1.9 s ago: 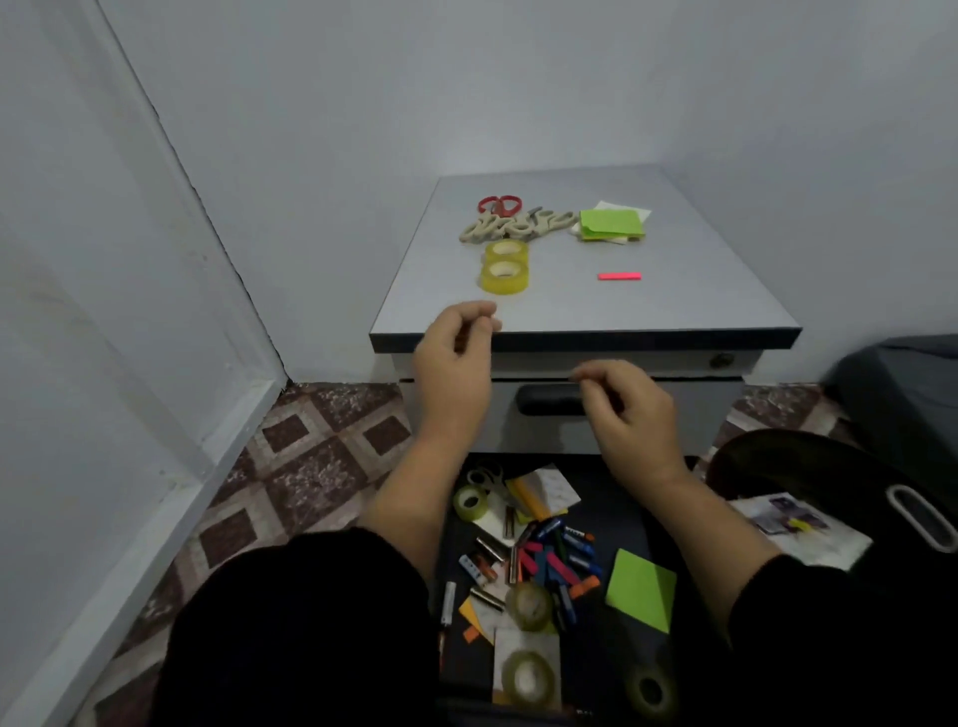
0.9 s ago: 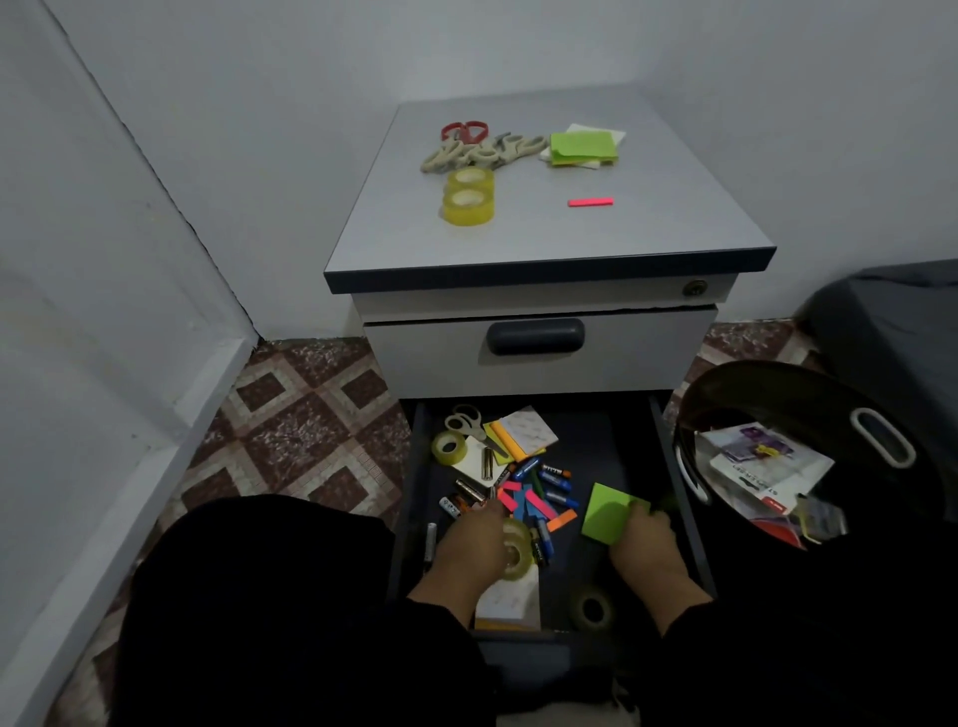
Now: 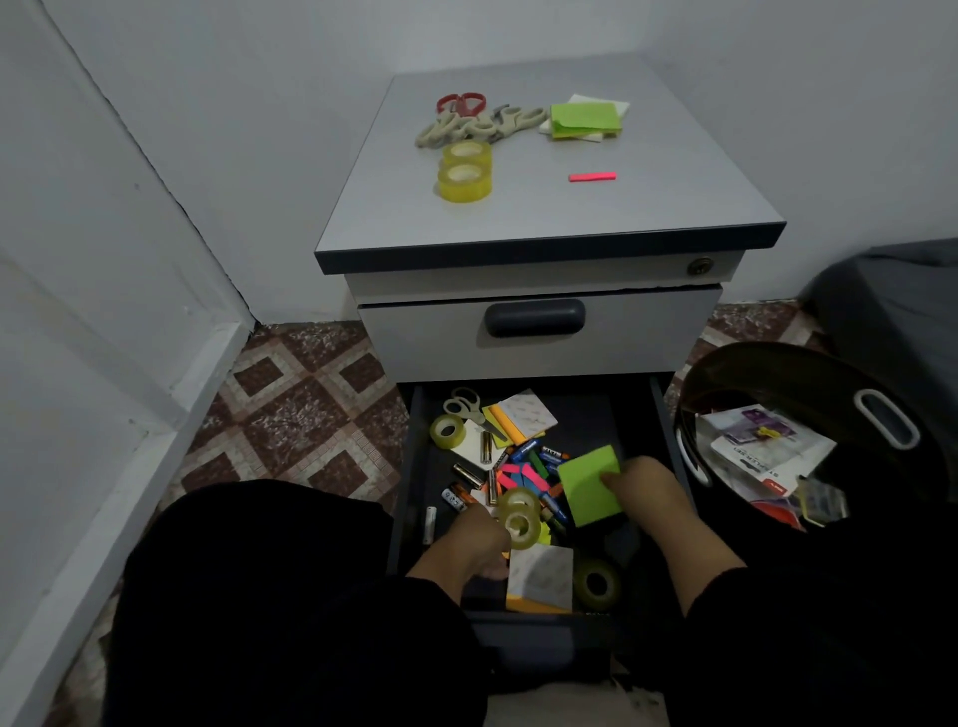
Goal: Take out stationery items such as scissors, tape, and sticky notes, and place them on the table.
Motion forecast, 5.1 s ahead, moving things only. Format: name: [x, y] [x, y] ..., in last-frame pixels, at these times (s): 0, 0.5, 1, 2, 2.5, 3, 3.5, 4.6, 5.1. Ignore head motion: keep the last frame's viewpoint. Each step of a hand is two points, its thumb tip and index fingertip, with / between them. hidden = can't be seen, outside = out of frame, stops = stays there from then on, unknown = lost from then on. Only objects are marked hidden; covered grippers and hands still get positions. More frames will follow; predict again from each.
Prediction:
yellowish clear tape roll: [518, 528] [516, 528] [520, 522] [483, 300] [415, 156] [421, 160] [446, 211] [459, 212] [459, 212]
yellowish clear tape roll: [519, 505] [519, 505] [526, 504] [472, 230] [421, 125] [402, 133] [418, 123] [424, 156] [416, 164]
green sticky note pad: [591, 484] [547, 573] [545, 575] [586, 351] [613, 106] [582, 105] stops
orange sticky note pad with white backing: [540, 579] [540, 579] [514, 581] [529, 351] [575, 116] [563, 121] stops
left hand: [502, 547]/[501, 541] [497, 538]/[487, 532] [508, 518]/[524, 489] [458, 293]/[472, 253] [402, 152]/[411, 158] [406, 156]/[415, 160] [438, 185]/[466, 159] [408, 156]/[415, 146] [377, 149]/[388, 136]
right hand: [603, 471]/[621, 484] [550, 572]/[550, 535] [560, 551]/[551, 540] [606, 329]/[596, 311] [653, 103]/[651, 104] [615, 70]/[640, 69] [645, 121]/[655, 104] [633, 133]/[629, 116] [646, 130]/[629, 126]

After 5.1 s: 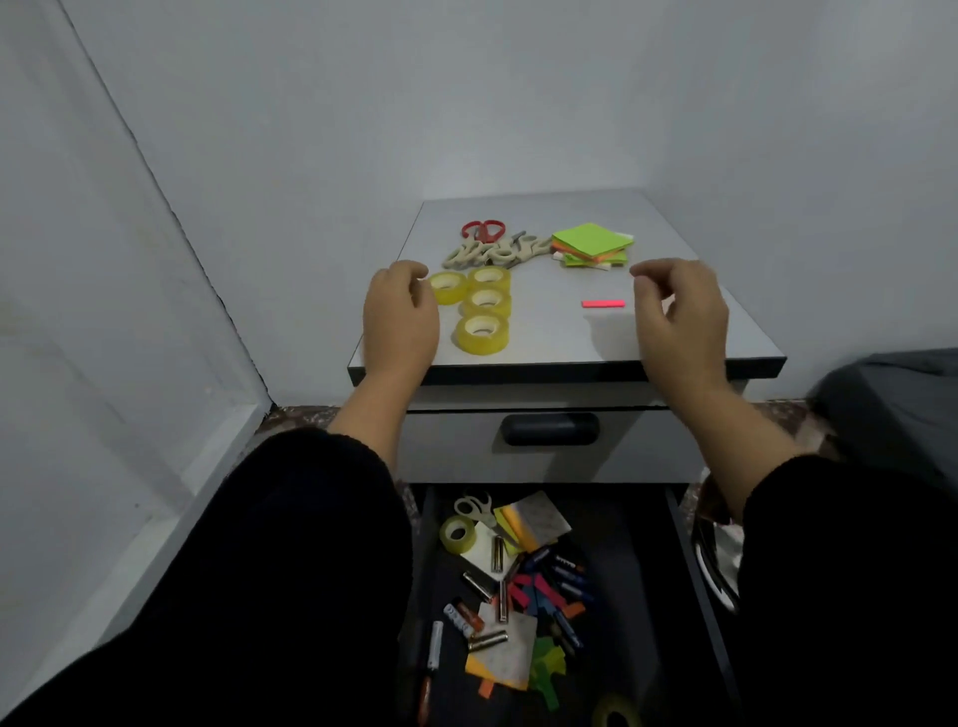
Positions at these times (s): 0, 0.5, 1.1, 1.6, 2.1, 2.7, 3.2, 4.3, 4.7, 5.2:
cream-handled scissors: [479, 513] [479, 513] [472, 508] [477, 516] [480, 526] [494, 516] [468, 265] [507, 236] [499, 237] [499, 237]
white-backed orange and yellow sticky note pads: [533, 522] [533, 522] [530, 523] [522, 535] [557, 545] [575, 530] [615, 308] [590, 235] stops
left hand: [412, 281]/[422, 268] [471, 498]/[478, 496] [479, 541]/[490, 499] [496, 545]/[493, 527] [491, 556]/[477, 548] [472, 554]/[482, 567] [456, 318]/[465, 318] [474, 232]/[485, 235] [509, 257]/[524, 263] [477, 594]/[465, 604]
right hand: [651, 277]/[636, 271] [602, 538]/[594, 535] [556, 532]/[561, 521] [531, 542]/[541, 539] [566, 550]/[569, 546] [592, 536]/[582, 526] [644, 313]/[643, 292] [627, 210]/[630, 213] [599, 223]/[581, 224] [583, 584]/[580, 597]

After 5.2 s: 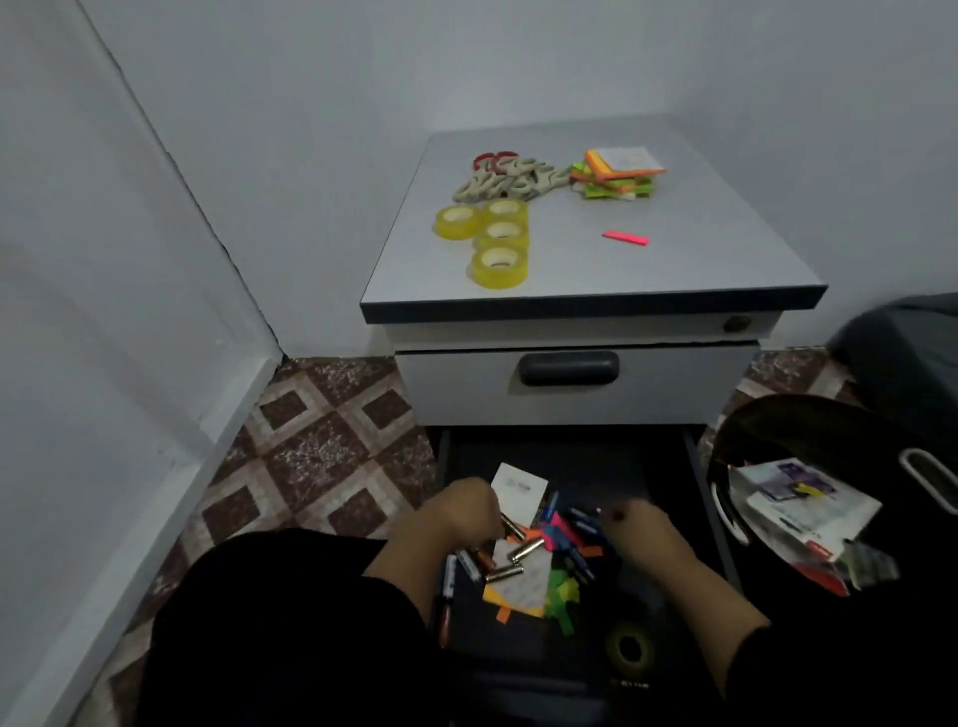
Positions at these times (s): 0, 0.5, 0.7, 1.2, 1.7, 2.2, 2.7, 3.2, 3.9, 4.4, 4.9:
yellowish clear tape roll: [478, 501] [478, 501] [478, 501] [472, 495] [494, 504] [505, 510] [498, 512] [499, 512] [494, 519] [499, 506] [473, 553]
yellowish clear tape roll: [629, 648] [606, 645] [558, 608] [524, 599] [524, 599] [524, 599] [527, 610] [488, 625] [488, 625] [488, 625] [488, 643]
white note pad: [518, 493] [518, 493] [518, 493] [518, 493] [526, 496] [538, 508] [579, 548] [546, 596] [533, 617] [537, 600] [574, 578]
orange sticky note pad with patterned white backing: [518, 580] [518, 580] [518, 580] [518, 580] [518, 580] [518, 580] [518, 580] [518, 580] [509, 571] [518, 558] [536, 566]
left hand: [495, 530]/[483, 539] [507, 645]/[484, 620] [479, 538]/[480, 539] [483, 541]/[480, 495] [496, 550]/[501, 501] [500, 553]/[506, 509] [525, 592]/[521, 573] [482, 538]/[495, 516] [492, 549]/[497, 534] [491, 543]/[498, 520] [502, 563]/[490, 550]
right hand: [599, 521]/[595, 533] [608, 634]/[614, 609] [578, 604]/[579, 596] [552, 556]/[545, 561] [544, 521]/[544, 485] [552, 501]/[557, 496] [596, 539]/[591, 534] [544, 578]/[544, 560] [533, 610]/[539, 555] [531, 596]/[544, 556] [580, 570]/[577, 553]

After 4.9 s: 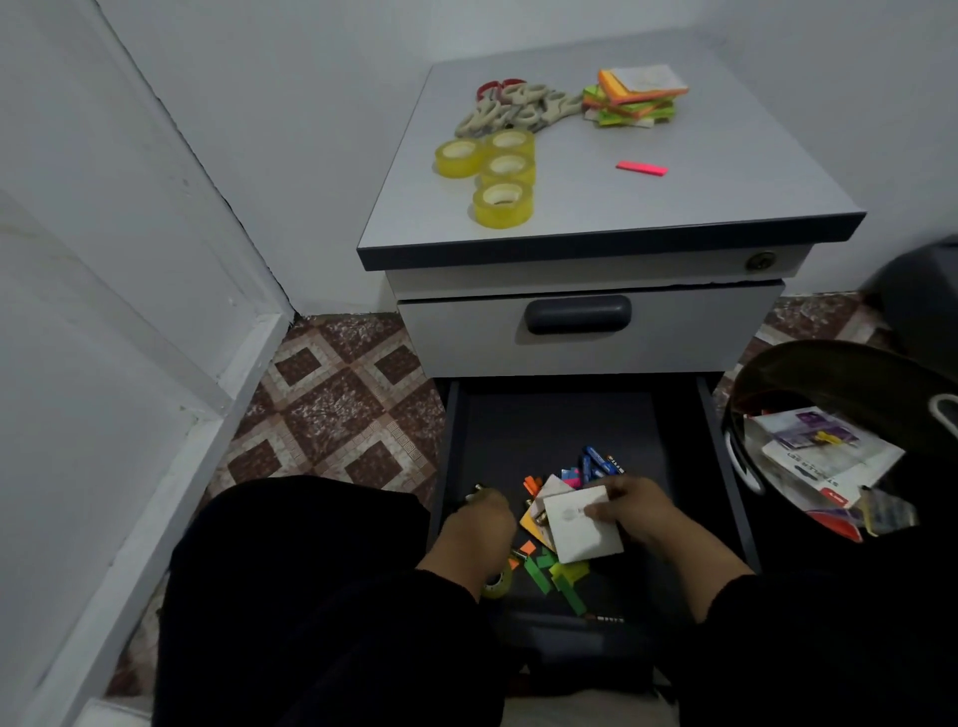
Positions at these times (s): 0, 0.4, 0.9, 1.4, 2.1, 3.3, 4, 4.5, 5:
yellowish clear tape roll: [482, 499] [488, 501] [510, 492] [530, 326] [483, 148] [477, 157] stops
yellowish clear tape roll: [495, 582] [500, 581] [523, 545] [543, 392] [485, 165] [457, 194] stops
white note pad: [582, 523] [584, 525] [603, 526] [608, 397] [677, 104] [651, 78] stops
orange sticky note pad with patterned white backing: [543, 511] [546, 508] [563, 512] [571, 342] [627, 59] [619, 94] stops
left hand: [510, 509]/[500, 497] [489, 549]/[495, 525] [506, 527]/[512, 506] [537, 382]/[533, 367] [478, 162]/[484, 149] [442, 180]/[440, 185] [423, 168]/[439, 160] [418, 170]/[437, 157] [445, 241]/[464, 229]
right hand: [588, 515]/[585, 500] [578, 512]/[579, 494] [600, 504]/[602, 497] [621, 373]/[614, 361] [701, 80]/[712, 73] [703, 93]/[704, 81] [700, 100]/[695, 85] [691, 92]/[675, 83] [603, 357]/[590, 352]

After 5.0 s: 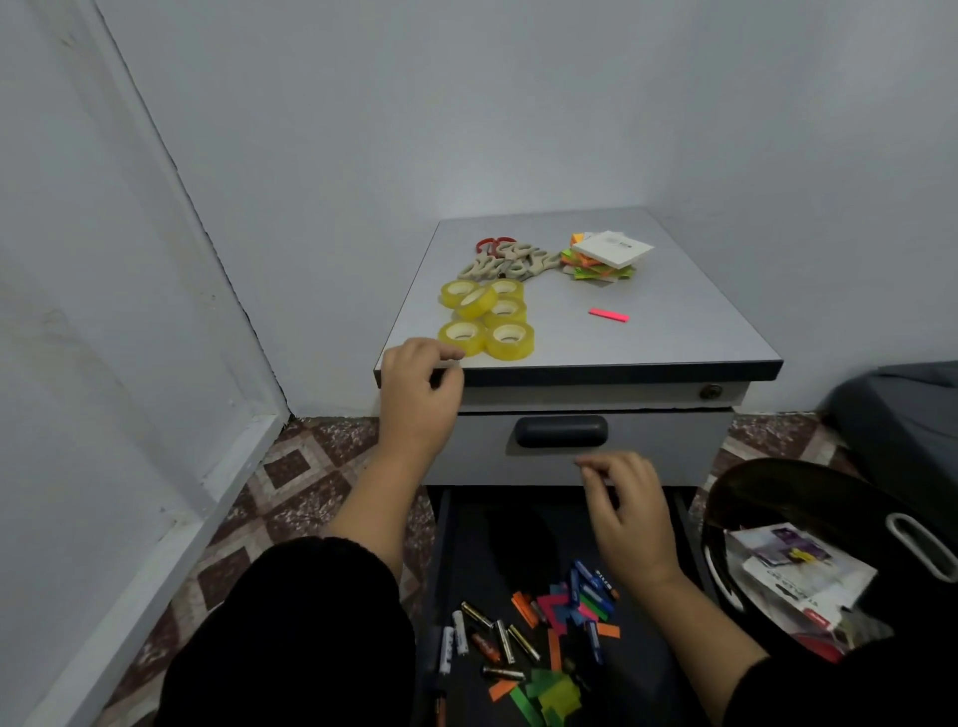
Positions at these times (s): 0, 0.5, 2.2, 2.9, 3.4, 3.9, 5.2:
bunch of gold and copper batteries: [495, 646] [495, 646] [497, 650] [507, 627] [513, 627] [515, 610] hidden
bunch of blue and black batteries: [588, 643] [588, 643] [579, 648] [579, 647] [587, 657] [576, 637] [590, 317]
left hand: [449, 367]/[466, 359] [505, 354]/[514, 342] [488, 666]/[482, 647] [502, 634]/[505, 630] [513, 632]/[507, 633] [502, 615]/[513, 607] [562, 320]/[560, 308]
right hand: [583, 471]/[573, 466] [583, 518]/[570, 512] [573, 680]/[565, 650] [586, 656]/[576, 650] [592, 666]/[582, 649] [579, 645]/[572, 643] [585, 313]/[579, 326]

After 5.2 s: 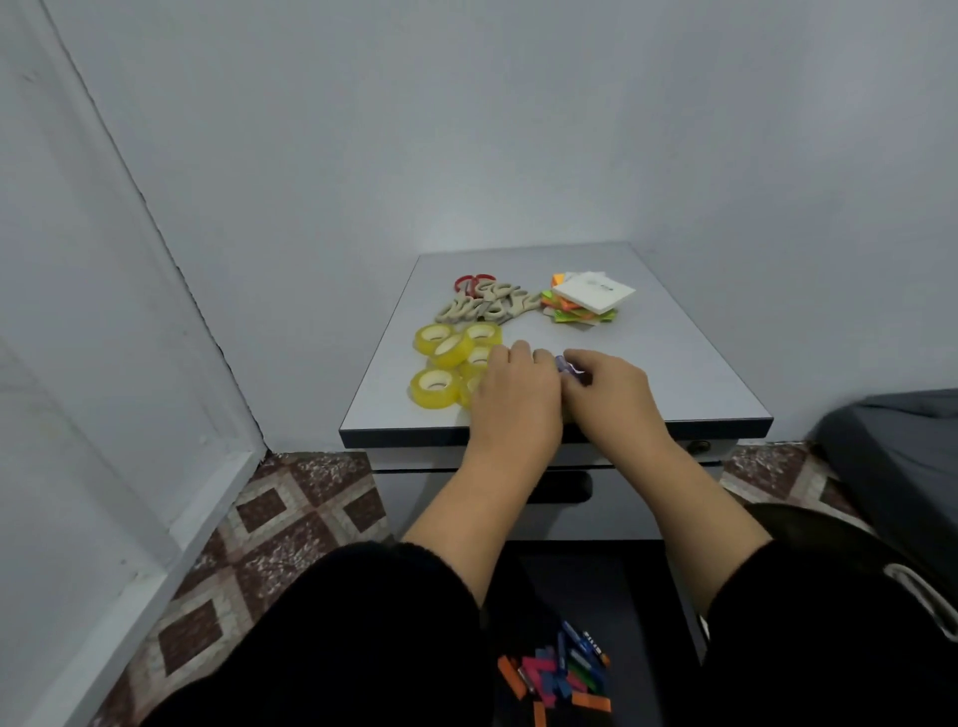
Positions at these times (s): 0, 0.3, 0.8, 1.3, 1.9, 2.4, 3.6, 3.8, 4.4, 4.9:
bunch of gold and copper batteries: hidden [517, 385] [513, 365] [492, 344] [499, 343] stops
bunch of blue and black batteries: [570, 369] [562, 365] [548, 358] [516, 332] [520, 344] [514, 344] [518, 336] stops
handful of blue and dark batteries: [584, 645] [584, 645] [584, 645] [584, 645] [584, 645] [584, 645] [584, 645] [584, 645] [573, 646] [592, 663]
handful of white and gold batteries: [439, 698] [439, 698] [439, 698] [439, 698] [439, 698] [439, 698] hidden hidden [459, 691] [478, 699]
left hand: [540, 375]/[539, 361] [489, 339]/[494, 319] [488, 346]/[494, 344] [478, 345]/[482, 332] [480, 331]/[482, 316] [479, 363]/[472, 378] [491, 616]/[490, 621] [459, 680]/[458, 655] [477, 698]/[482, 692] [469, 697]/[468, 688]
right hand: [565, 367]/[559, 380] [537, 379]/[526, 359] [512, 377]/[505, 362] [492, 348]/[482, 343] [505, 345]/[501, 344] [503, 342]/[500, 349] [597, 646]/[589, 614] [601, 673]/[594, 639] [581, 678]/[562, 624] [578, 694]/[570, 664]

